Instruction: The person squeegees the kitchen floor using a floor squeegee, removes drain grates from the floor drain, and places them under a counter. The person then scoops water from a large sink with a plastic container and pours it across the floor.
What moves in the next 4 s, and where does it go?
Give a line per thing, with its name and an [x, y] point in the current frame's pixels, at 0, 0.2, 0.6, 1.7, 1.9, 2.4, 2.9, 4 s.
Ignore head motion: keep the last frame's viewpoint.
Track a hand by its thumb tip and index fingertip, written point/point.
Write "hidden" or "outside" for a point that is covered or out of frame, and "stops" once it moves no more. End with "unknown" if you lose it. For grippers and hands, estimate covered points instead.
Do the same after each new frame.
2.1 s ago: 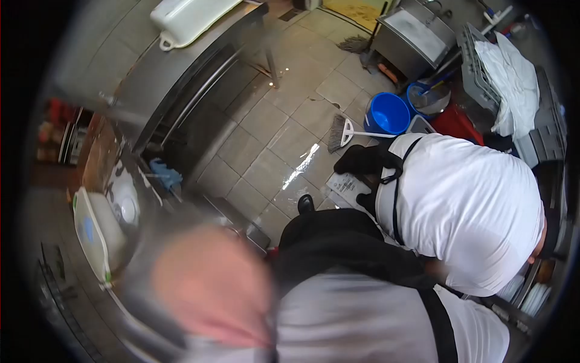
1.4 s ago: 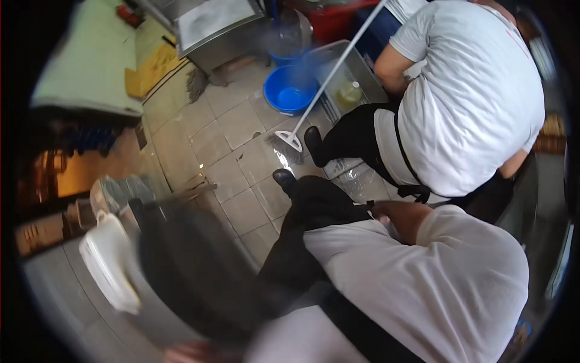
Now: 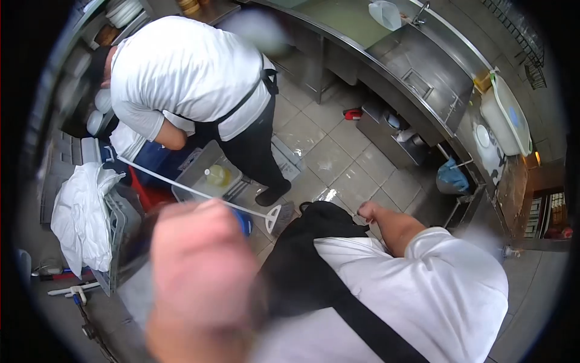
translucent plastic jug scoop: [385, 15] [385, 15] [385, 15] [381, 8] outside outside outside outside
left hand: [194, 276]/[246, 260] [500, 355]/[388, 234] outside/[375, 279] [315, 54]/[316, 59] [315, 40]/[317, 45] outside outside [292, 6]/[291, 5]
right hand: [358, 211]/[360, 212] [358, 210]/[359, 211] [375, 214]/[374, 217] [381, 17]/[384, 19] [384, 5]/[385, 7] outside outside outside

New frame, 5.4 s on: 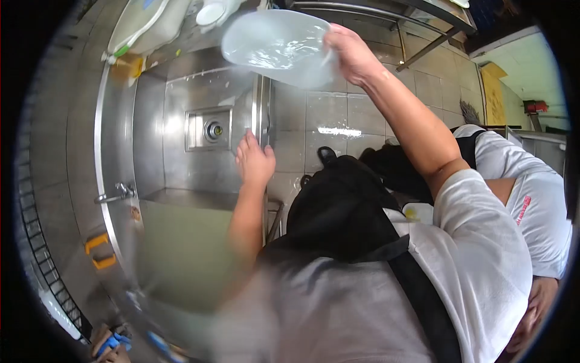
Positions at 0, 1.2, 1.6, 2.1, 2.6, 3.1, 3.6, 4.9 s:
translucent plastic jug scoop: [279, 49] [360, 104] [309, 103] [322, 101] [310, 70] [192, 332] [229, 326] [240, 86]
left hand: [268, 147]/[246, 130] [256, 71]/[235, 60] [265, 70]/[243, 56] [257, 78]/[247, 62] [258, 126]/[230, 112] [244, 309]/[236, 311] [248, 309]/[247, 308] [233, 233]/[216, 226]
right hand: [322, 43]/[320, 41] [366, 103]/[366, 101] [293, 104]/[297, 101] [319, 101]/[327, 102] [335, 68]/[335, 63] [208, 335]/[196, 332] [223, 326]/[219, 322] [285, 60]/[287, 62]

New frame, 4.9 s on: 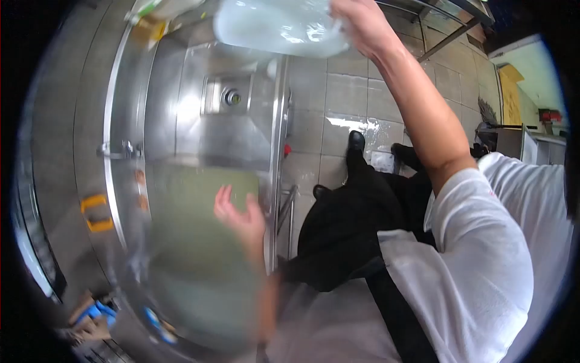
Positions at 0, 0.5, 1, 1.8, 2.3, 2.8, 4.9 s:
translucent plastic jug scoop: [281, 24] [401, 75] [355, 60] [378, 49] [158, 269] [229, 308] [373, 79]
left hand: [249, 198]/[230, 187] [293, 31]/[288, 8] [296, 29]/[278, 10] [296, 24]/[282, 4] [259, 250]/[249, 251] [269, 240]/[264, 239] [282, 160]/[274, 164]
right hand: [331, 4]/[332, 6] [415, 81]/[417, 81] [353, 58]/[360, 57] [402, 43]/[399, 45] [180, 256]/[155, 254] [232, 308]/[226, 307] [384, 67]/[370, 68]

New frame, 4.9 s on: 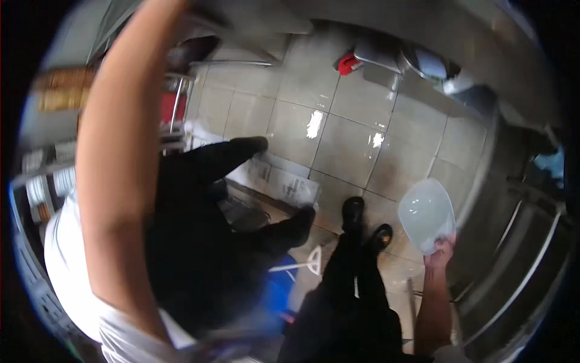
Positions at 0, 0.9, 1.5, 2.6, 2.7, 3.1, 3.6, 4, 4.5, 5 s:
translucent plastic jug scoop: [427, 216] [351, 133] [362, 120] hidden outside outside hidden hidden [545, 216] [453, 252]
left hand: outside outside outside [142, 15]/[143, 1] [142, 14]/[143, 1] [141, 13]/[142, 1] stops
right hand: [439, 243]/[444, 218] [360, 127]/[367, 131] [377, 155]/[382, 150] unknown

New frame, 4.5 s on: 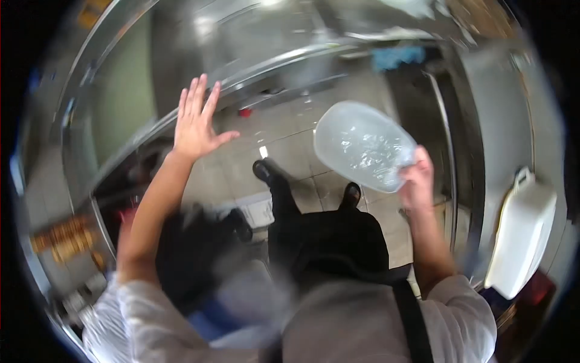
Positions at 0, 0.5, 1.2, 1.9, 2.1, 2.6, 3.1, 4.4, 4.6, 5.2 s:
translucent plastic jug scoop: [364, 147] [406, 183] [357, 81] [374, 150] [300, 146] [56, 131] [75, 113] [121, 111] [324, 132] [388, 200]
left hand: [232, 131]/[215, 80] [280, 73]/[294, 42] [229, 85]/[219, 56] [233, 95]/[217, 58] [151, 148]/[119, 129] [123, 174]/[115, 158] [119, 174]/[115, 162] [124, 174]/[109, 153] [152, 160]/[129, 129] [193, 113]/[189, 102]
right hand: [404, 172]/[407, 157] [414, 195]/[415, 194] [340, 82]/[346, 75] [385, 154]/[393, 159] [331, 159]/[337, 150] [60, 131]/[65, 121] [79, 129]/[77, 128] [68, 47]/[79, 26] [389, 203]/[392, 152] [395, 214]/[397, 213]

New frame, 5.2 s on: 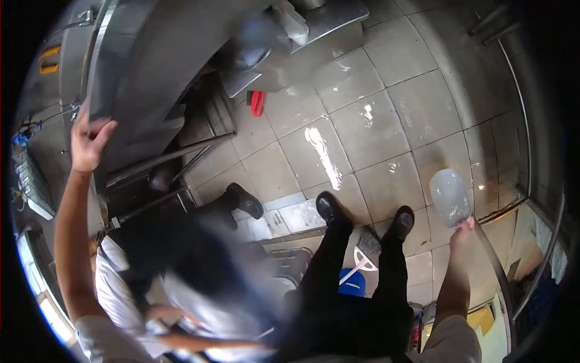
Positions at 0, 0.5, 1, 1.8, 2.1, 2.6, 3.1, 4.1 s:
translucent plastic jug scoop: [450, 198] [364, 98] [372, 106] [351, 111] [353, 132] [404, 271] [102, 310] [87, 174]
left hand: [109, 126]/[105, 115] [102, 136]/[96, 130] [108, 128]/[104, 127] [107, 131]/[104, 119] [106, 126]/[105, 115] [105, 130]/[85, 109] [207, 307]/[206, 298] [308, 295]/[328, 286]
right hand: [461, 219]/[463, 218] [364, 97]/[374, 102] [388, 124]/[393, 128] [346, 101]/[359, 103] [352, 134]/[363, 135] [418, 275]/[430, 284] [106, 360]/outside [86, 177]/[81, 172]

